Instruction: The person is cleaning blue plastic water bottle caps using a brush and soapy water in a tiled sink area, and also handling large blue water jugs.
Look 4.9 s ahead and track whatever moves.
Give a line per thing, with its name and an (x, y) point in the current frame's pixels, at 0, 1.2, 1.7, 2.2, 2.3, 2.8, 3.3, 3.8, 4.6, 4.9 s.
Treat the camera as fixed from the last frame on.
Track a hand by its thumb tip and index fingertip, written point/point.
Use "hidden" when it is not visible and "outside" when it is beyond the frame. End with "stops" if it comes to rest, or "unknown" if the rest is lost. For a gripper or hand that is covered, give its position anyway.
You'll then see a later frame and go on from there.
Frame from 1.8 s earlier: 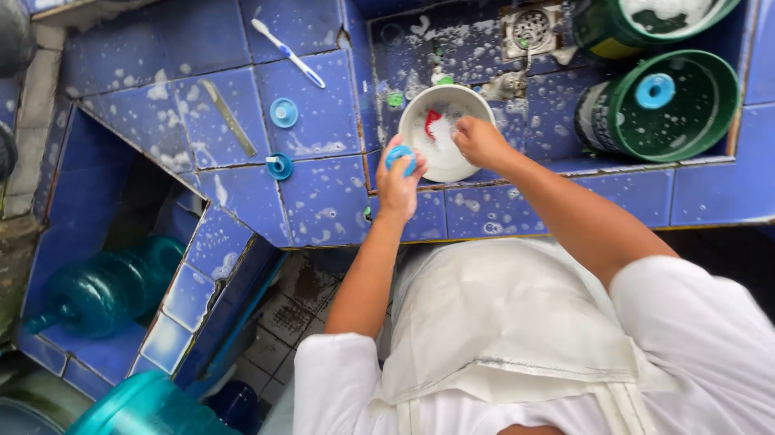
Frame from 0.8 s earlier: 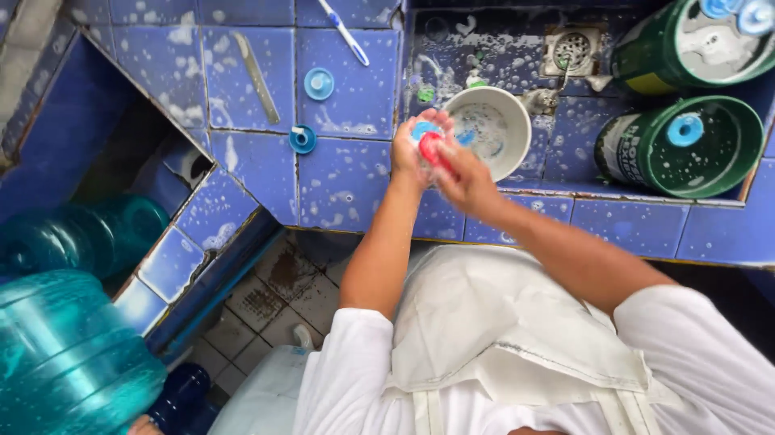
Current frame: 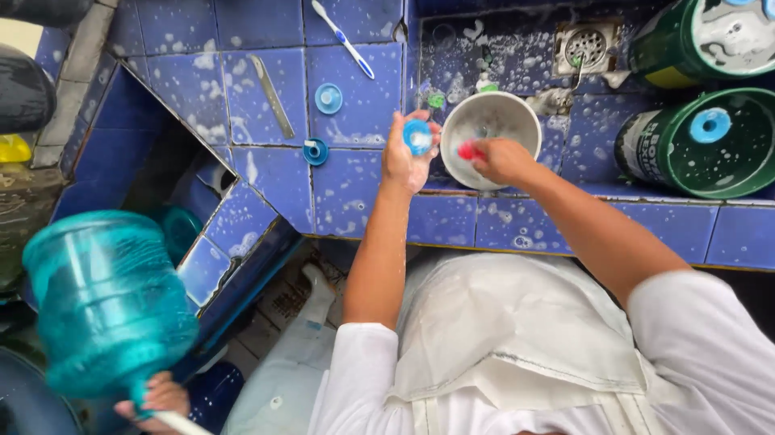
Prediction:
light blue bottle cap: (418, 137) (452, 115) (465, 110) (478, 104) (460, 103) (420, 118) (362, 212) (371, 132) (438, 142) (467, 146)
red scrub brush with white bristles: (470, 151) (471, 130) (510, 113) (507, 125) (507, 136) (487, 135) hidden hidden hidden hidden
white and blue toothbrush: (343, 39) (343, 39) (343, 39) (343, 39) (343, 39) (343, 39) (320, 32) (391, 147) (485, 174) (491, 170)
left hand: (397, 115)/(423, 114) (463, 94)/(475, 96) (496, 96)/(505, 101) (483, 80)/(502, 83) (445, 79)/(480, 77) (399, 98)/(430, 86) (327, 199)/(350, 181) (338, 120)/(358, 113) (478, 135)/(469, 149) (450, 138)/(472, 134)
right hand: (476, 160)/(477, 147) (471, 146)/(476, 121) (510, 127)/(522, 99) (506, 140)/(512, 115) (499, 156)/(502, 133) (487, 160)/(487, 147) (339, 54)/(334, 32) (409, 147)/(407, 152) (482, 166)/(493, 163) (495, 168)/(495, 178)

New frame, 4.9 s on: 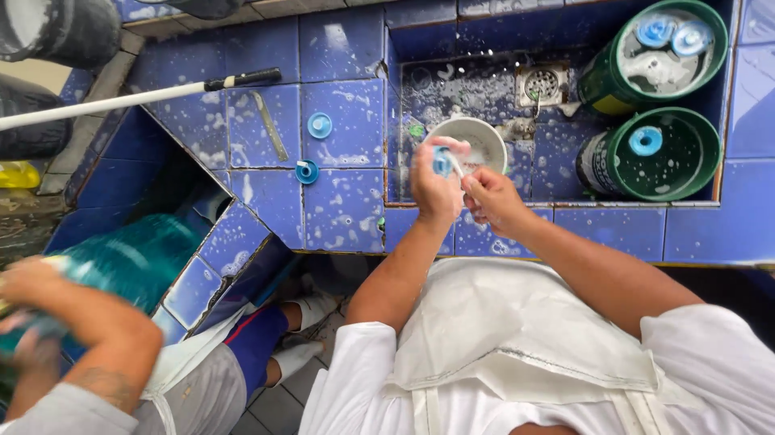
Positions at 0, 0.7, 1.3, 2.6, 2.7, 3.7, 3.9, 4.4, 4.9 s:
light blue bottle cap: (443, 161) (572, 107) hidden (652, 85) stops
white and blue toothbrush: (461, 174) (597, 169) (671, 204) (597, 202) (587, 198) (504, 158) (509, 184) (524, 186) (496, 202)
left hand: (425, 147)/(443, 144) (581, 76)/(590, 89) (477, 182)/(474, 166) (467, 195)/(462, 191) (465, 200)/(458, 196) (487, 142)/(499, 128) (488, 134)/(508, 121) (487, 130)/(517, 143) (503, 198)/(499, 201)
right hand: (468, 177)/(469, 186) (592, 181)/(594, 189) (668, 217)/(668, 219) (592, 200)/(590, 201) (583, 194)/(581, 196) (523, 170)/(518, 170) (513, 200)/(516, 187) (529, 189)/(519, 191) (492, 212)/(495, 217)

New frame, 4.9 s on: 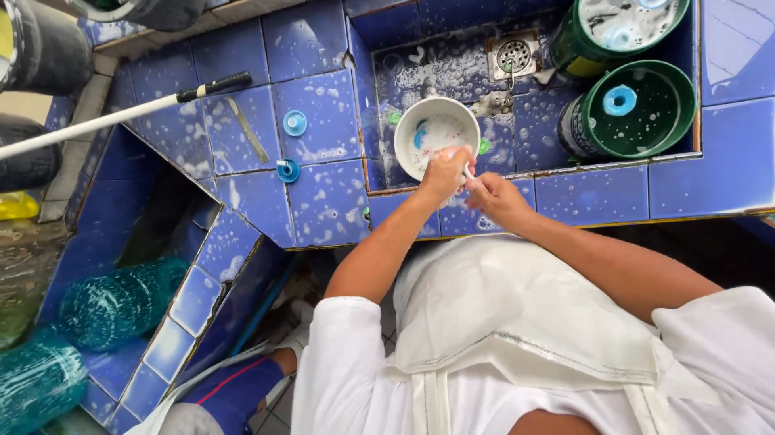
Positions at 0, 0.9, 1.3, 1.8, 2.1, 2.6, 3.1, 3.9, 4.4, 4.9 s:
blue bottle cap: (456, 134) (448, 135) (441, 133) (433, 131) (445, 135) (462, 142) (602, 38) hidden hidden hidden
white and blue toothbrush: (470, 176) (467, 154) (475, 154) (485, 154) (457, 152) (488, 144) (617, 192) (457, 146) (456, 134) (455, 121)
left hand: (477, 172)/(474, 176) (429, 116)/(452, 125) (468, 159)/(463, 167) (428, 107)/(451, 111) (448, 121)/(458, 122) (461, 136)/(460, 133) (589, 48)/(586, 39) (444, 167)/(443, 167) (438, 163)/(428, 162) (395, 156)/(387, 161)
right hand: (468, 187)/(472, 193) (469, 158)/(474, 166) (476, 154)/(485, 153) (487, 158)/(492, 155) (469, 150)/(474, 157) (496, 155)/(503, 155) (612, 196)/(611, 213) (468, 152)/(470, 157) (436, 151)/(447, 145) (436, 152)/(452, 125)

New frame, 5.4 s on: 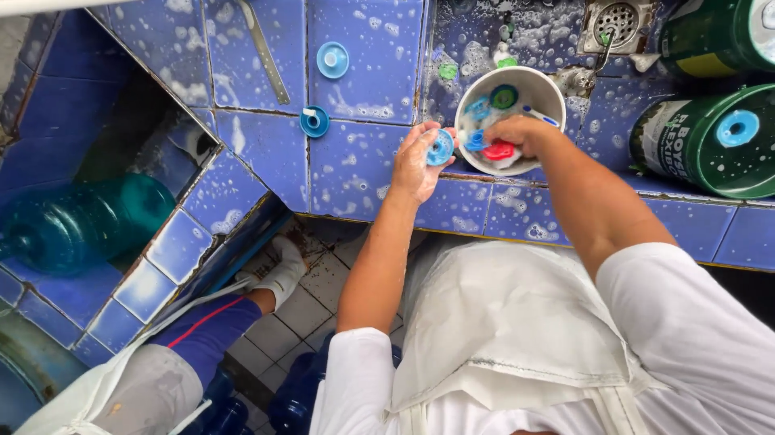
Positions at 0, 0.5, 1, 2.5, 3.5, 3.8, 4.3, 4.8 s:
blue bottle cap with label: (438, 147) (425, 144) hidden (464, 123) (322, 105) (294, 102) (347, 110) (424, 121)
red scrub brush with white bristles: (498, 151) (494, 138) (487, 99) (483, 137) (324, 47) stops
flat metal knife: (265, 52) (265, 52) (265, 52) (265, 52) (256, 32) (256, 43) (358, 83) (504, 139)
left hand: (436, 129)/(436, 126) (413, 120)/(432, 113) (485, 96)/(489, 94) (481, 115)/(478, 104) (281, 59)/(271, 48) (273, 89)/(268, 74) unknown
right hand: (484, 138)/(492, 132) (491, 148)/(503, 131) (491, 119)/(505, 90) (493, 126)/(483, 123) (485, 144)/(494, 133) (489, 140)/(493, 115) (454, 134)/(455, 109) (491, 101)/(484, 105)

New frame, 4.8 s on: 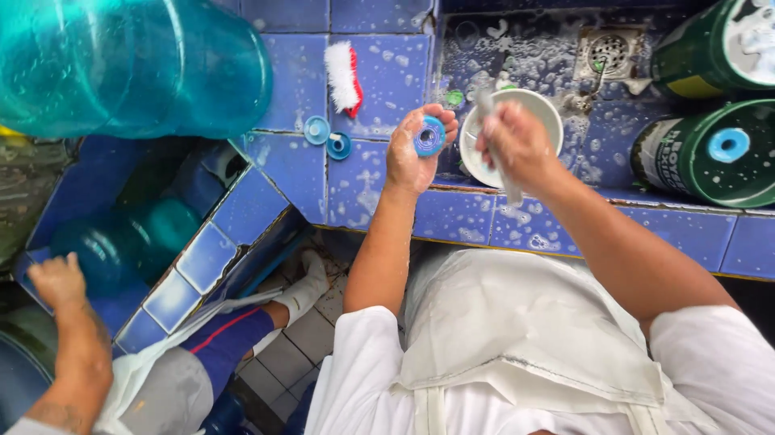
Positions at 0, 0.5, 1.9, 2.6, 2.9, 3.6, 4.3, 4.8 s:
blue bottle cap with label: (427, 137) (495, 143) (546, 150) (546, 151) (548, 144) (539, 146) (571, 168) (560, 146)
flat metal knife: (499, 150) (520, 153) (602, 154) (634, 207) (646, 228) (655, 219) hidden hidden
left hand: (422, 116)/(438, 110) (491, 128)/(507, 123) (540, 128)/(563, 128) (551, 132)/(566, 134) (543, 127)/(565, 127) (531, 128)/(554, 129) (569, 149)/(595, 151) (562, 128)/(582, 132)
right hand: (485, 116)/(480, 121) (511, 157)/(510, 179) (592, 163)/(585, 170) (603, 173)/(596, 197) (619, 157)/(611, 167) (633, 158)/(629, 168) (576, 175)/(573, 182) (606, 194)/(610, 201)

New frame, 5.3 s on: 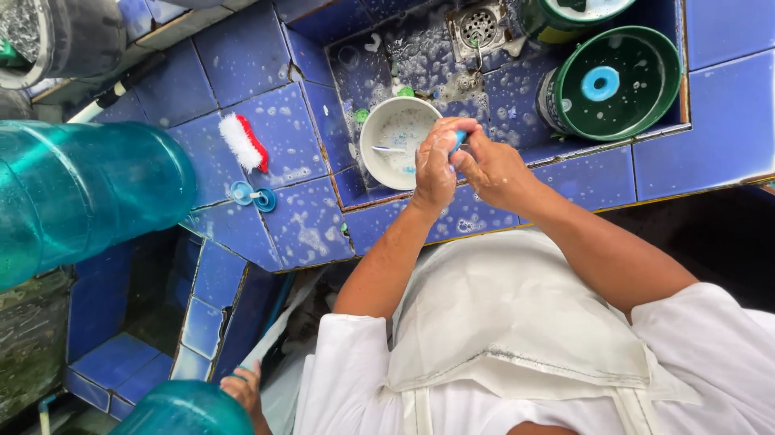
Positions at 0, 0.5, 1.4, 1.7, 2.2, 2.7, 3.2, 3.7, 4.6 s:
blue bottle cap with label: (457, 141) (466, 151) (460, 149) (470, 143) (456, 143) (462, 151) (515, 132) (505, 136) (513, 120)
flat metal knife: hidden hidden (497, 204) (498, 137) (480, 151) (475, 156) (509, 174) (545, 193) (527, 137)
left hand: (448, 136)/(474, 123) (460, 144)/(489, 130) (452, 143)/(456, 131) (470, 138)/(467, 133) (456, 134)/(471, 118) (456, 134)/(481, 130) (469, 127)/(496, 120) (504, 116)/(509, 118) (518, 105)/(507, 121)
right hand: (453, 155)/(470, 155) (461, 171)/(486, 168) (468, 165)/(470, 163) (489, 155)/(486, 135) (483, 158)/(487, 180) (472, 162)/(481, 182) (520, 146)/(516, 177) (534, 132)/(531, 166) (518, 144)/(529, 158)

